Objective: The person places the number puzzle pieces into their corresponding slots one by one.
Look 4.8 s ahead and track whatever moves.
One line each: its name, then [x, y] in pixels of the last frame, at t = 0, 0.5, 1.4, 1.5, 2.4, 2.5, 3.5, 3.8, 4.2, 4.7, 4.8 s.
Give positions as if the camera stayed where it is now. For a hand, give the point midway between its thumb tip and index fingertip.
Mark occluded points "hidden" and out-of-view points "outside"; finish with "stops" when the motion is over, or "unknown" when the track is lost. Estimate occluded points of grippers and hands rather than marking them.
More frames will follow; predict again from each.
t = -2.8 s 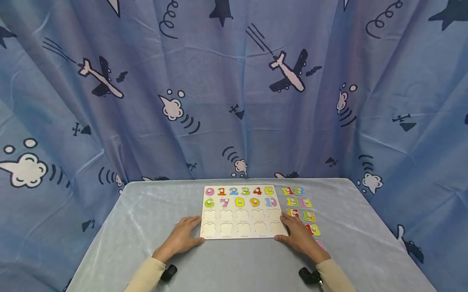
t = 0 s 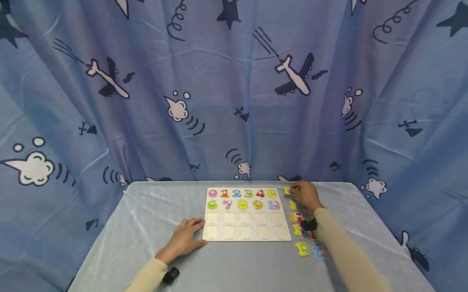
yellow and red number 11 piece: [289, 191] [281, 192] [245, 207] [242, 207] [214, 216] stops
right hand: [296, 189] [288, 192] [253, 207] [249, 207] [223, 215] [222, 215] [242, 199] [268, 189] [296, 182] [308, 189] [310, 189]

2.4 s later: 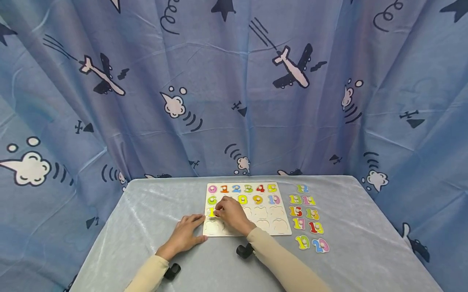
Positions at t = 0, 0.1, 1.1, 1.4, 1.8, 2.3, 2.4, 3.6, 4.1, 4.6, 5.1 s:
green and blue number 12 piece: [303, 188] [303, 188] [303, 188] [303, 188] [303, 188] [303, 188] [303, 188] [300, 187] [280, 185] [260, 194] [239, 205]
right hand: [223, 211] [222, 211] [242, 195] [268, 184] [295, 177] [309, 183] [310, 183] [308, 184] [288, 185] [267, 194] [246, 205]

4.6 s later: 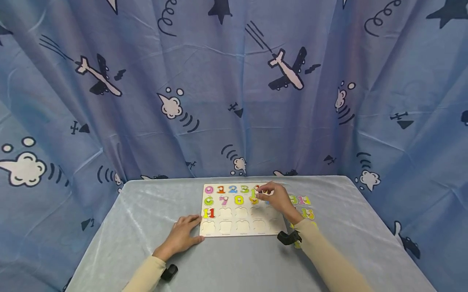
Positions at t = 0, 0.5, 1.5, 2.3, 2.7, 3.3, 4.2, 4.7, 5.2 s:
green and blue number 12 piece: [257, 194] [236, 204] [224, 212] stops
yellow and green number 13 piece: [293, 200] [293, 200] [293, 200] [293, 200] [292, 199] [290, 199] [290, 199] [287, 196] [273, 197]
right hand: [264, 193] [243, 205] [232, 212] [259, 195] [287, 190] [299, 195] [300, 198] [297, 194] [283, 196]

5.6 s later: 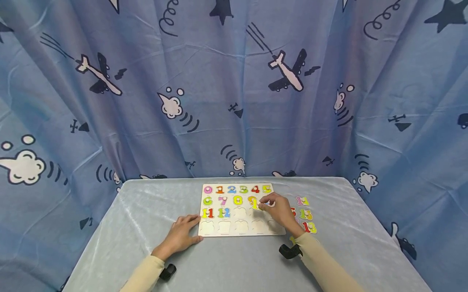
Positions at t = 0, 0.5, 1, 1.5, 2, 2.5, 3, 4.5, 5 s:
yellow and green number 13 piece: [257, 204] [247, 209] [239, 212] stops
pink and yellow number 14 piece: [303, 201] [303, 201] [303, 201] [303, 201] [303, 201] [303, 201] hidden [300, 200] [280, 204]
right hand: [266, 204] [256, 209] [249, 212] [248, 212] [253, 206] [275, 196] [301, 191] [309, 198] [290, 203]

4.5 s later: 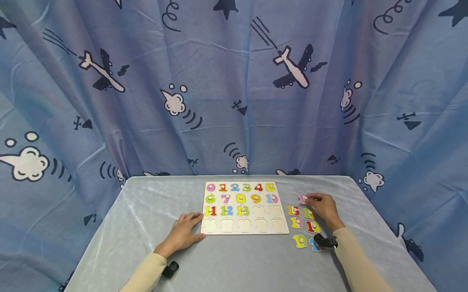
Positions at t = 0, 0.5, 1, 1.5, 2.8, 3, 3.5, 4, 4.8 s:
pink and yellow number 14 piece: [304, 199] [284, 204] [262, 211] stops
yellow and red number 15 piece: [294, 210] [294, 210] [294, 210] [294, 210] [293, 210] [293, 211] [293, 208] [284, 208] [275, 211]
right hand: [313, 198] [293, 202] [272, 210] [267, 210] [303, 209] [303, 210] [302, 207] [295, 207] [285, 210]

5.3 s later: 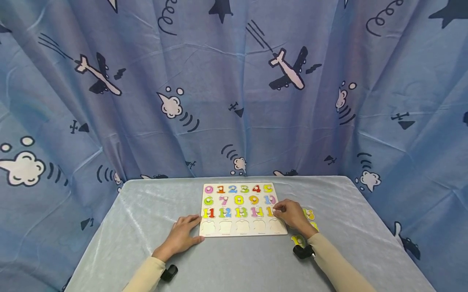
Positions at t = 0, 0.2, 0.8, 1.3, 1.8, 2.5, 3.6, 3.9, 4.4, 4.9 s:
green and yellow number 16 piece: [309, 214] [309, 214] [309, 214] [308, 214] [304, 210] [277, 203] [232, 222] [223, 223] [209, 226] [207, 227]
right hand: [283, 210] [289, 204] [314, 207] [317, 214] [314, 210] [287, 204] [242, 223] [232, 225] [220, 225] [218, 227]

